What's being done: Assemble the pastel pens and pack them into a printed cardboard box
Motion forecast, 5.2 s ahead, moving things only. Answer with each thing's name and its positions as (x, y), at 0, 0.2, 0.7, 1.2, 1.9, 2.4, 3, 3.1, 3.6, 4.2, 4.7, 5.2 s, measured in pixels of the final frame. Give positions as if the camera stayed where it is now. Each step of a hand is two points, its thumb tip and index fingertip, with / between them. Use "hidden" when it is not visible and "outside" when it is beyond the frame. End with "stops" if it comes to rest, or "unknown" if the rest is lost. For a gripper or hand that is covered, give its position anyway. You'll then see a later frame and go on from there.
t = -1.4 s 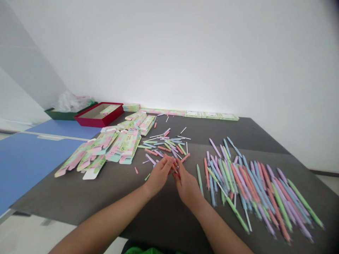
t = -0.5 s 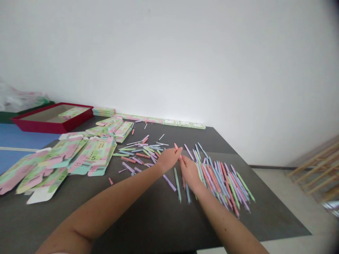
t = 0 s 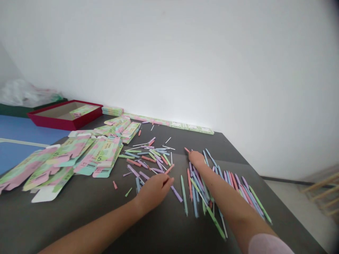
blue pen front barrel: hidden hidden hidden hidden hidden hidden (139, 162) (136, 162) (133, 161) (120, 155) stops
left hand: (173, 179)/(169, 189) (163, 188)/(162, 197) (161, 186)/(160, 194) (154, 185)/(153, 173) (146, 176)/(147, 169) (149, 169)/(152, 164) (144, 165)/(145, 164) (143, 165)/(143, 164) (140, 163)/(139, 162) (128, 156)/(127, 157) stops

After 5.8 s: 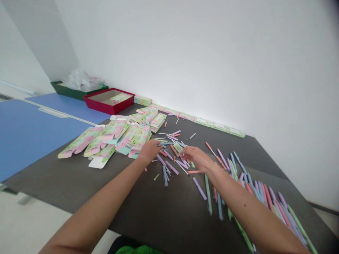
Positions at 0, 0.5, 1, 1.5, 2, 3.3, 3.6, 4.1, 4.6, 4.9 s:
blue pen front barrel: hidden hidden hidden (181, 156) (186, 163) (180, 164) (184, 166) (187, 170) (191, 176) (187, 171)
left hand: (162, 147)/(161, 149) (165, 148)/(165, 145) (166, 148)/(164, 146) (188, 162)/(187, 167) (197, 171)/(194, 173) (178, 154)/(183, 157) (179, 159)/(183, 163) (181, 163)/(185, 169) (185, 171)/(190, 174) (181, 168)/(186, 170)
right hand: (182, 152)/(181, 157) (186, 165)/(186, 170) (184, 183)/(184, 184) (190, 162)/(185, 158) (195, 164)/(192, 166) (203, 170)/(200, 169) (201, 172)/(196, 168) (197, 178)/(194, 165) (195, 170)/(192, 169) (199, 167)/(195, 166)

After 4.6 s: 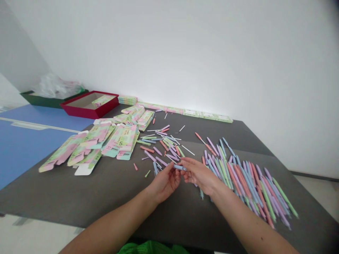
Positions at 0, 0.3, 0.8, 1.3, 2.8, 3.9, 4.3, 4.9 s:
blue pen front barrel: (179, 168) (175, 164) (156, 149) (159, 152) (176, 159) (212, 160) (206, 161) (207, 160)
white ink refill: (188, 150) (188, 150) (188, 150) (185, 147) (186, 158) (213, 151) (206, 153) (208, 152)
left hand: (174, 164)/(178, 166) (170, 161)/(174, 163) (152, 148)/(155, 149) (154, 150)/(158, 150) (171, 158)/(177, 159) (191, 142)/(189, 143) (189, 140)/(187, 143) (187, 147)/(187, 146)
right hand: (181, 161)/(180, 161) (184, 158)/(182, 157) (193, 145)/(192, 144) (185, 149)/(188, 148) (176, 160)/(171, 156) (209, 159)/(204, 163) (203, 160)/(202, 169) (205, 159)/(203, 169)

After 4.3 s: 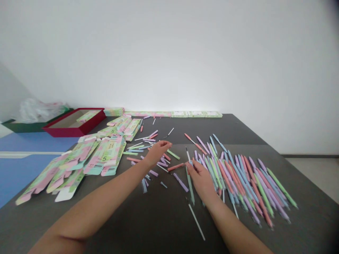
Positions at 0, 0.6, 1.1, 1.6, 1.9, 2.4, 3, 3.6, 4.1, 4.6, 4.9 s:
blue pen front barrel: (191, 164) (192, 163) (192, 162) (184, 168) (179, 174) (178, 175) (176, 176) (180, 172) stops
white ink refill: (189, 156) (191, 154) (191, 154) (181, 160) (174, 168) (173, 170) (171, 171) (175, 167) (176, 166) (174, 167) (173, 167)
white ink refill: (197, 222) (197, 222) (177, 235) (172, 183) stops
left hand: (173, 144)/(173, 147) (170, 152)/(172, 150) (185, 224)/(186, 223) (164, 158)/(165, 159) (164, 158)/(164, 158) (165, 159)/(165, 159) (168, 165)/(168, 163) (149, 141)/(151, 142) (147, 147)/(145, 148) (160, 153)/(158, 153) (161, 153)/(160, 153)
right hand: (188, 163)/(188, 173) (190, 162)/(190, 172) (190, 163)/(190, 172) (182, 169)/(179, 175) (176, 175)/(174, 180) (175, 177)/(173, 182) (173, 177)/(172, 183) (176, 173)/(171, 173) stops

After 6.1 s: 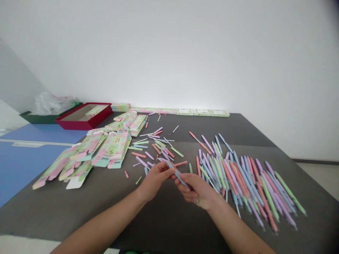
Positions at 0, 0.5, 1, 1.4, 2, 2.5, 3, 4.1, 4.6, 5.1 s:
blue pen front barrel: (182, 181) (178, 182) (180, 181) (178, 180) (184, 189) (181, 186) (190, 197) hidden hidden hidden
blue pen rear barrel: (171, 166) (169, 167) (170, 167) (168, 167) (169, 170) (168, 169) (177, 177) hidden hidden hidden
left hand: (176, 169)/(176, 172) (174, 171)/(175, 173) (175, 170)/(176, 172) (173, 170)/(174, 171) (173, 171)/(174, 172) (173, 172)/(174, 172) (180, 180)/(182, 179) (170, 185)/(179, 183) (153, 171)/(159, 166) (140, 162)/(145, 156)
right hand: (179, 175)/(174, 184) (177, 178)/(172, 187) (178, 173)/(172, 186) (177, 176)/(174, 180) (177, 176)/(172, 185) (175, 177)/(175, 183) (186, 186)/(184, 194) (185, 179)/(187, 179) (178, 171)/(178, 170) (166, 168)/(167, 167)

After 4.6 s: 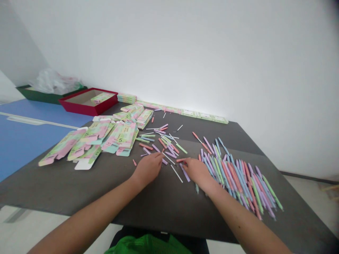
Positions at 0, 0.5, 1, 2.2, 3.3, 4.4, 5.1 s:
lilac pen barrel: hidden hidden hidden (190, 152) (200, 157) (201, 160) (197, 159)
white ink refill: hidden hidden (160, 156) (169, 165) (185, 168) (195, 177) (183, 175)
small lilac pen part: hidden hidden hidden hidden (151, 139) (180, 159) (173, 155)
left hand: (162, 162)/(167, 158) (150, 152)/(154, 148) (161, 154)/(163, 156) (172, 159)/(171, 163) (153, 146)/(152, 145) (181, 157)/(181, 159) (171, 155)/(173, 156)
right hand: (183, 165)/(182, 164) (171, 161)/(171, 161) (160, 159)/(162, 165) (185, 156)/(184, 157) (194, 158)/(191, 157) (201, 157)/(198, 161) (194, 161)/(191, 160)

